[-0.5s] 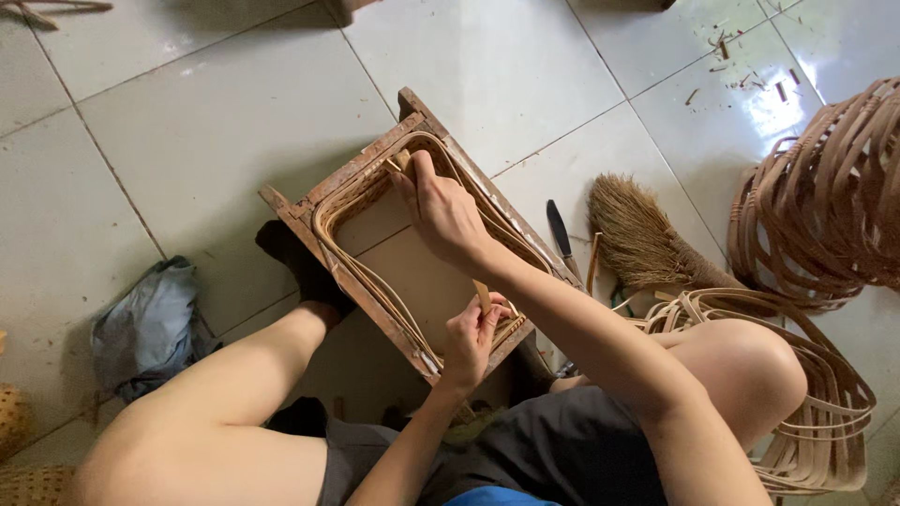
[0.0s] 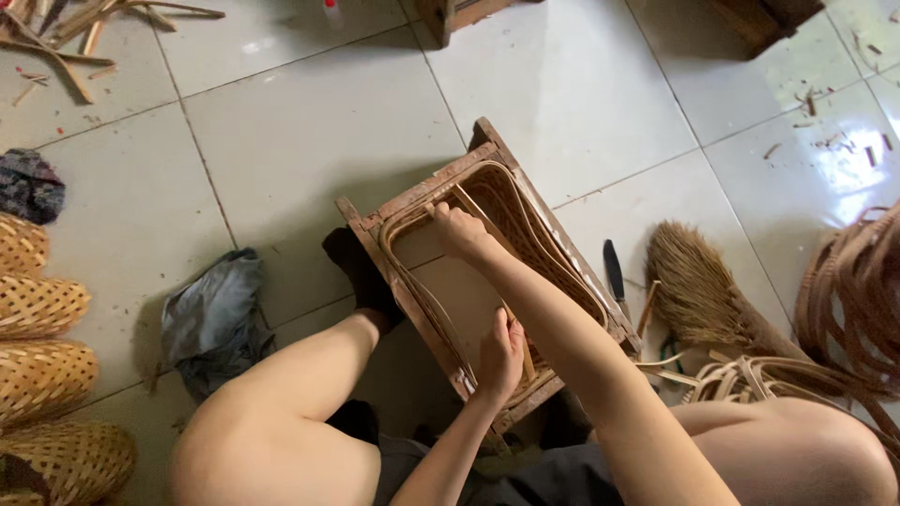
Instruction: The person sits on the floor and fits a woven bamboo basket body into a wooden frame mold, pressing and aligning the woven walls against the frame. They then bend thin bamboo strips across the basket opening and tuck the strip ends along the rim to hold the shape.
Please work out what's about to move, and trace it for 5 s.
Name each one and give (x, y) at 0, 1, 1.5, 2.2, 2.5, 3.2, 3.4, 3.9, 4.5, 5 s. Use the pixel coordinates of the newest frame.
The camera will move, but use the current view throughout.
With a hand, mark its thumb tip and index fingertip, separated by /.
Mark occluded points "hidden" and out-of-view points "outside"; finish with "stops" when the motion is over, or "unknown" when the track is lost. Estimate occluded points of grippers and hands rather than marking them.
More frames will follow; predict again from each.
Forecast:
wooden frame mold: (485, 281) (493, 284) (519, 230) (544, 234) (544, 235) (492, 260) (492, 263) (484, 267) (475, 264) (476, 265)
woven bamboo basket body: (485, 278) (490, 280) (514, 226) (541, 233) (540, 237) (485, 264) (486, 266) (477, 267) stops
hammer: hidden hidden hidden hidden hidden (653, 427) (653, 427) (653, 427) (640, 449) (663, 389)
left hand: (519, 318)/(516, 321) (484, 180)/(485, 169) (356, 237)/(365, 221) (415, 263)/(413, 263) (412, 272)/(415, 268) (406, 362)/(416, 322) (469, 375)/(487, 323) (488, 370)/(495, 329) (471, 370)/(482, 327) (477, 362)/(487, 325)
right hand: (429, 214)/(437, 209) (452, 404)/(459, 369) (528, 347)/(514, 302) (507, 295)/(502, 280) (505, 298)/(498, 284) (602, 349)/(605, 316) (587, 336)/(585, 314) (644, 351)/(645, 340) (606, 425)/(619, 424) (592, 375)/(603, 348)

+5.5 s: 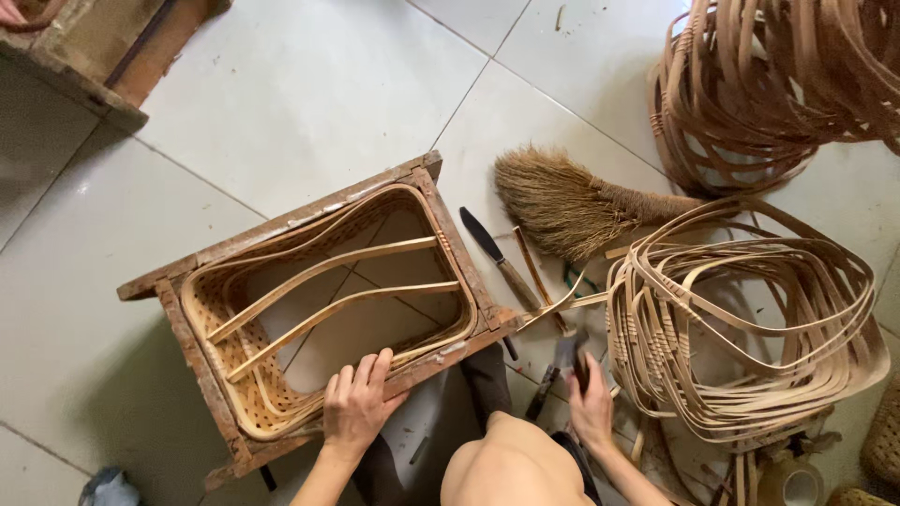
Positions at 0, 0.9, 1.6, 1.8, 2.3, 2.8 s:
hammer: (581, 382) (546, 380) (546, 380) (546, 380) (546, 380) hidden
short brown bamboo strip: (534, 273) (506, 179) (413, 283) (415, 277) (414, 278) (412, 284)
left hand: (402, 394)/(385, 351) (417, 381)/(398, 346) (401, 373)/(400, 354) (404, 327)/(374, 314) (338, 227)/(319, 211) (334, 226)/(320, 212)
right hand: (571, 374)/(582, 352) (507, 148)/(499, 153) (387, 195)/(389, 208) (379, 202)/(385, 211) (374, 211)/(384, 212) (376, 224)/(381, 220)

